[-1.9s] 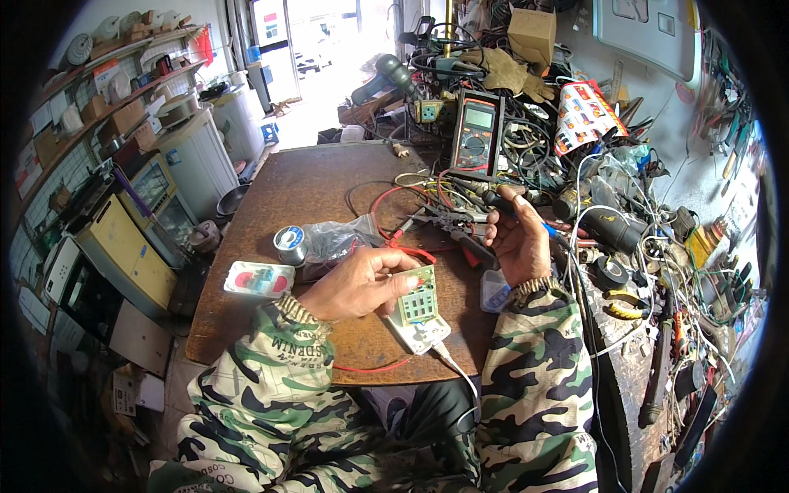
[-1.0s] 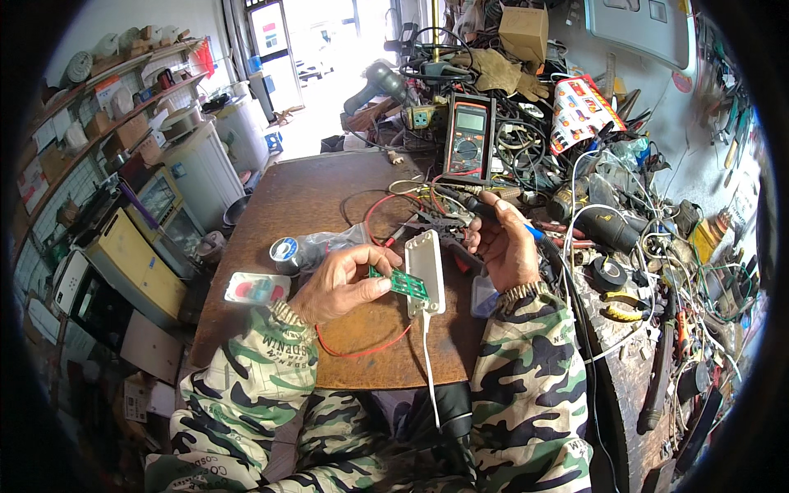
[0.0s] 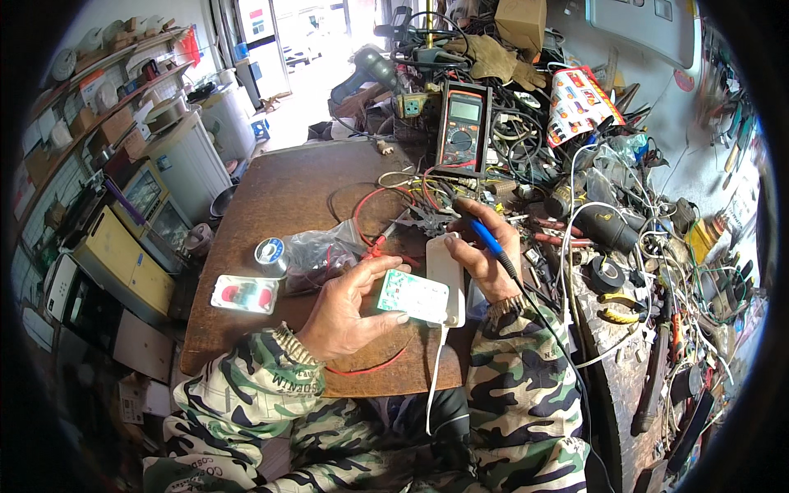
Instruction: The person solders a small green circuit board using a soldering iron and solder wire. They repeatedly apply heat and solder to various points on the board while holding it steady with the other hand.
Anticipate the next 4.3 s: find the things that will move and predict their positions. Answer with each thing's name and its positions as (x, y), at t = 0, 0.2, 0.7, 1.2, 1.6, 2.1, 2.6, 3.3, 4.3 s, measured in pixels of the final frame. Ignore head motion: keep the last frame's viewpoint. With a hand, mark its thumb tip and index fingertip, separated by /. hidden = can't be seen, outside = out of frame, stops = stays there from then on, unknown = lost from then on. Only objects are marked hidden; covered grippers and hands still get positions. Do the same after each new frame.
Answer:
left hand: (402, 320)/(400, 260) (401, 322)/(399, 265) (401, 320)/(401, 264) (399, 319)/(400, 266) (401, 320)/(400, 268) (400, 307)/(395, 265) (398, 287)/(393, 284) (397, 281)/(391, 293) (396, 309)/(400, 269)

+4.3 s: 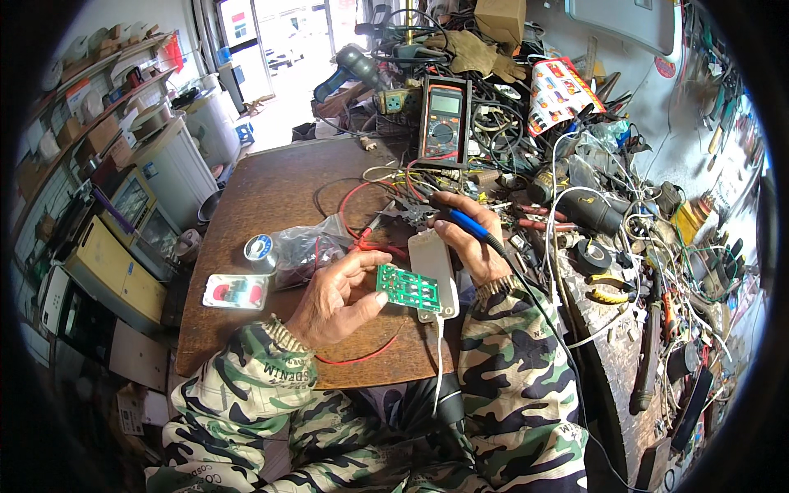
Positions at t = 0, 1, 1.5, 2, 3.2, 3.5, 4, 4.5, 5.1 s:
left hand: (384, 297)/(387, 259) (389, 320)/(394, 272) (388, 317)/(398, 271) (391, 321)/(398, 273) (395, 317)/(400, 272) (399, 319)/(403, 274) (393, 305)/(402, 274) (389, 289)/(398, 270) (391, 301)/(402, 266)

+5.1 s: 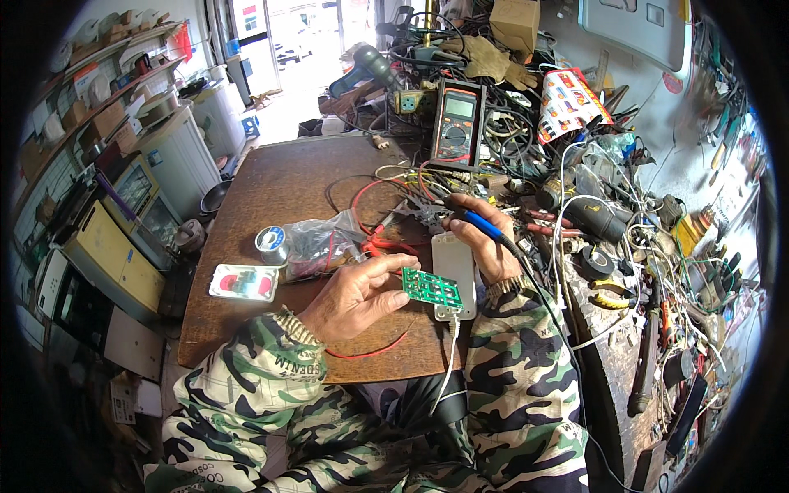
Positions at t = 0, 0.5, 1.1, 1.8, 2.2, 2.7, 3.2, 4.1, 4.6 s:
small green circuit board: (430, 287) (434, 295) (434, 297) (435, 297) (435, 298) (436, 295) (436, 280) (432, 274) (428, 270)
white plastic casing with cord: (454, 270) (454, 270) (454, 270) (454, 270) (454, 270) (454, 270) (450, 271) (439, 276) (436, 277)
left hand: (404, 298)/(415, 264) (405, 313)/(421, 269) (402, 317)/(418, 268) (403, 318)/(418, 269) (403, 318)/(418, 270) (408, 310)/(419, 274) (416, 263)/(407, 270) (409, 266)/(407, 269) (405, 266)/(407, 260)

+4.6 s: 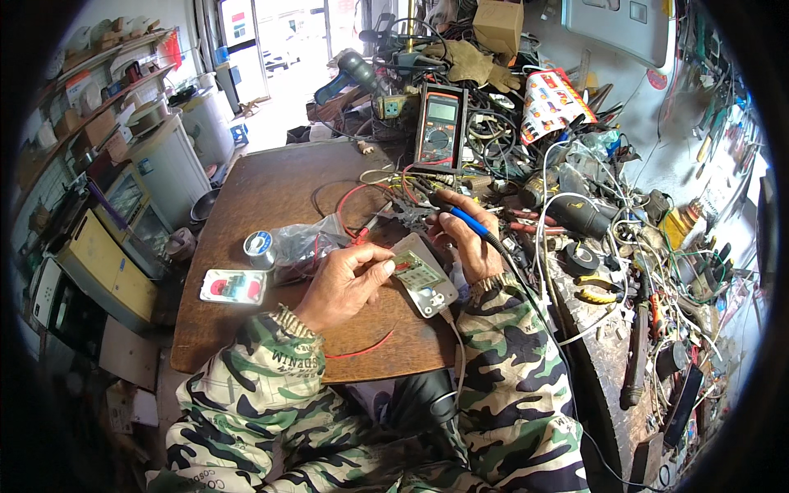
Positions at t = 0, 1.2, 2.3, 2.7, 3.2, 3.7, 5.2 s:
small green circuit board: (414, 271) (394, 259) (408, 282) (393, 289) (378, 291) (386, 298) hidden
white plastic casing with cord: (423, 277) (412, 261) (424, 271) (414, 265) (380, 253) (387, 256) (367, 265)
blue-handled soldering iron: (457, 214) hidden hidden (626, 331) (483, 287) (489, 290) (610, 277)
left hand: (392, 267)/(394, 262) (364, 241)/(364, 251) (382, 281)/(395, 266) (378, 283)/(383, 276) (367, 304)/(372, 270) (374, 312)/(378, 276) (448, 293)/(469, 255)

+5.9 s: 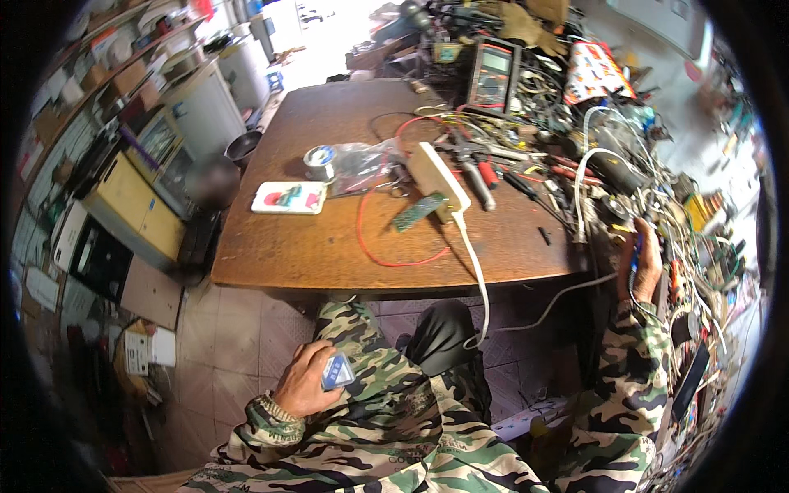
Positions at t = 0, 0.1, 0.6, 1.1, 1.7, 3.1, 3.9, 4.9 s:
small green circuit board: (420, 211) (420, 211) (420, 211) (420, 211) (420, 211) (433, 216) (421, 177) (441, 199)
white plastic casing with cord: (438, 177) (438, 177) (438, 177) (438, 177) (438, 177) (449, 178) (430, 146) (442, 162)
blue-handled soldering iron: (637, 246) (644, 251) (646, 255) (650, 256) (646, 265) (640, 241) (508, 269) (520, 264)
small clear plastic box with blue label: (337, 372) (337, 358) (370, 353) (285, 340) (286, 309) hidden hidden hidden
red wooden table drawer: (357, 296) (357, 296) (345, 310) (370, 347) stops
left hand: (340, 385)/(333, 346) (341, 373)/(333, 333) (369, 373)/(364, 331) (302, 366)/(275, 314) (294, 322)/(285, 318) (425, 252)/(424, 205) (425, 209)/(402, 180) (418, 223)/(415, 209)
right hand: (632, 234)/(636, 218) (640, 237)/(644, 221) (641, 238)/(645, 221) (644, 242)/(649, 225) (642, 246)/(646, 229) (636, 236)/(644, 208) (510, 270)/(502, 243) (512, 254)/(509, 250)

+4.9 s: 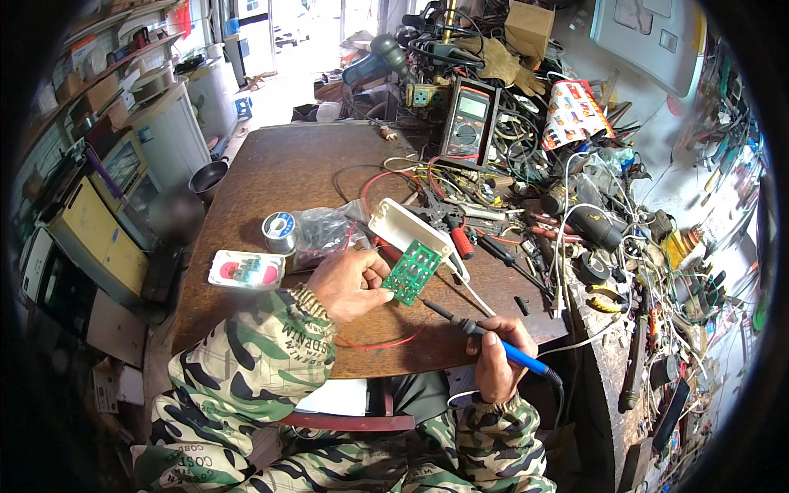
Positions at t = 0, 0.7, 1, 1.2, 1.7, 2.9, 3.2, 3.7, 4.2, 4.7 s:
blue-handled soldering iron: (496, 341) (476, 352) (472, 351) (471, 351) (469, 350) (474, 345) (473, 349) (471, 352) stops
right hand: (488, 333)/(484, 325) (464, 348)/(470, 332) (458, 348)/(468, 332) (458, 349)/(467, 333) (457, 348)/(467, 332) (468, 340)/(476, 325) (462, 345)/(472, 330) (463, 347)/(470, 332) (458, 352)/(465, 336) (454, 350)/(463, 334)

